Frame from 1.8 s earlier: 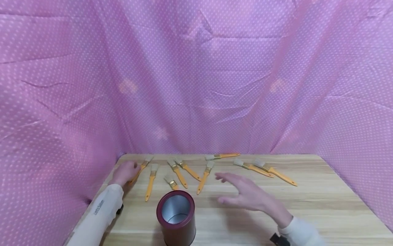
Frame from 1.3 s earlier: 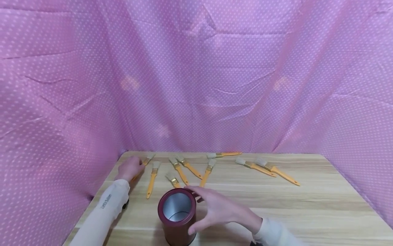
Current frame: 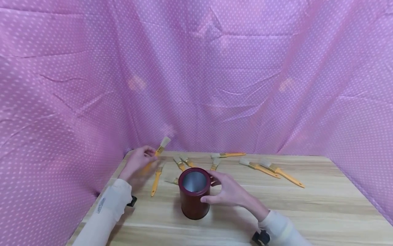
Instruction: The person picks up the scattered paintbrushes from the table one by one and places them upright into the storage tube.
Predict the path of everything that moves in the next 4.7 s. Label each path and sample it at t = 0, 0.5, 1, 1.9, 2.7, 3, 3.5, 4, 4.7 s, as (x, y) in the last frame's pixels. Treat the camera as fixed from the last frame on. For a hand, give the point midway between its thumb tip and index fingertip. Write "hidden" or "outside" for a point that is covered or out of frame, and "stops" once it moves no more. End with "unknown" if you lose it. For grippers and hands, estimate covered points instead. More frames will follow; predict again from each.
orange-handled paintbrush: (155, 155) (180, 153) (189, 157) (190, 183) stops
orange-handled paintbrush: (157, 178) (157, 178) (157, 178) (156, 180) (152, 178) (154, 179) (156, 176) (165, 170) (175, 156)
left hand: (154, 156) (177, 155) (184, 159) (158, 164) (151, 177) (153, 177) (156, 174) (162, 167) (173, 158)

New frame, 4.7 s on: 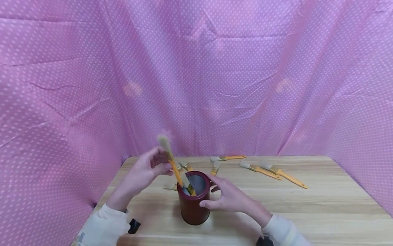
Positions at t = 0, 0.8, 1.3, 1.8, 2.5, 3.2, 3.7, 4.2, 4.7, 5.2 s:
orange-handled paintbrush: (172, 161) (188, 184) (192, 186) stops
orange-handled paintbrush: (284, 176) (284, 176) (284, 176) (284, 176) (284, 174) (284, 178) (286, 179) (267, 168) (243, 158) (215, 159)
left hand: (170, 163) (179, 173) (179, 169) (185, 184) stops
right hand: (196, 190) (197, 190) (199, 191) (231, 178) (280, 175) (284, 180) (286, 181) (266, 174) (237, 167) (208, 167)

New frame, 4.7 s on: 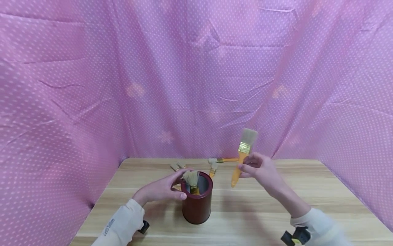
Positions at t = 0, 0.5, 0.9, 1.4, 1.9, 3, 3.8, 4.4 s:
orange-handled paintbrush: (242, 157) (215, 158) (206, 167) (200, 179) stops
orange-handled paintbrush: (258, 172) (258, 172) (258, 172) (258, 172) (258, 172) (255, 171) (255, 175) (247, 171)
right hand: (236, 166) (209, 165) (203, 172) (202, 175) (220, 171) (253, 172) (253, 177) (246, 175)

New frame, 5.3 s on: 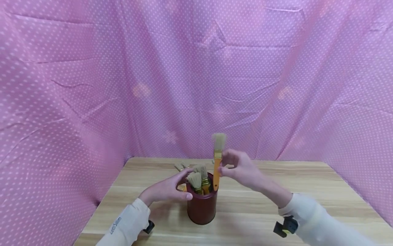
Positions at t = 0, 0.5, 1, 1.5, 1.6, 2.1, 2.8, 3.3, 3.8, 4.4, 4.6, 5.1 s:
orange-handled paintbrush: (217, 161) (197, 168) (196, 182) (197, 184) (197, 184) (197, 184) (197, 184) (197, 184) (197, 184) (197, 184) (197, 184) hidden
orange-handled paintbrush: (229, 160) (229, 160) (229, 160) (229, 160) (229, 160) (229, 161) (240, 168) (243, 169) (236, 167) (226, 152) (223, 148) (208, 172)
right hand: (214, 167) (196, 173) (195, 179) (217, 158) (222, 158) (226, 164) (237, 170) (242, 171) (235, 169) (223, 157) (219, 154) (204, 174)

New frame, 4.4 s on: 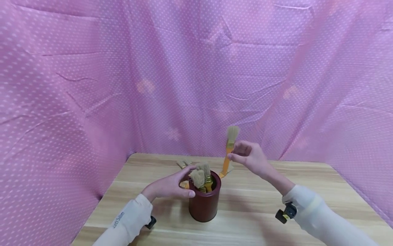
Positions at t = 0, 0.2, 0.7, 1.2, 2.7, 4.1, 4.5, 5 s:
dark red storage tube: (204, 197) (204, 197) (204, 198) (204, 198) (204, 199) (191, 199) stops
orange-handled paintbrush: (229, 151) (227, 146) (211, 170) (205, 180) (206, 186) hidden hidden hidden
orange-handled paintbrush: (222, 175) (222, 175) hidden hidden (222, 176) (235, 185) (220, 166) (202, 162)
left hand: (194, 178) (194, 177) (193, 177) (193, 178) (193, 178) (181, 180) stops
right hand: (226, 155) (223, 152) (207, 172) (205, 188) (220, 172) (231, 181) (219, 163) (200, 164)

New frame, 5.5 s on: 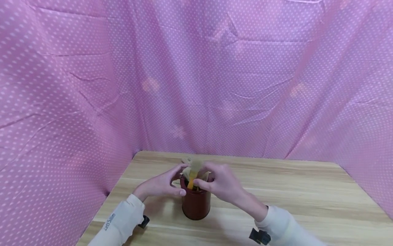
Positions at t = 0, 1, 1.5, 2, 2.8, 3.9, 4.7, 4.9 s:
dark red storage tube: (196, 197) (221, 202) (248, 196) (252, 191) (250, 184) stops
orange-handled paintbrush: (197, 167) (197, 167) (197, 167) (209, 173) (211, 176) (232, 166) (252, 152) (257, 157)
left hand: (186, 177) (206, 184) (204, 175) (201, 170) (203, 172) (221, 166) (241, 154) (243, 158)
right hand: (193, 181) (223, 185) (253, 180) (258, 175) (253, 170) stops

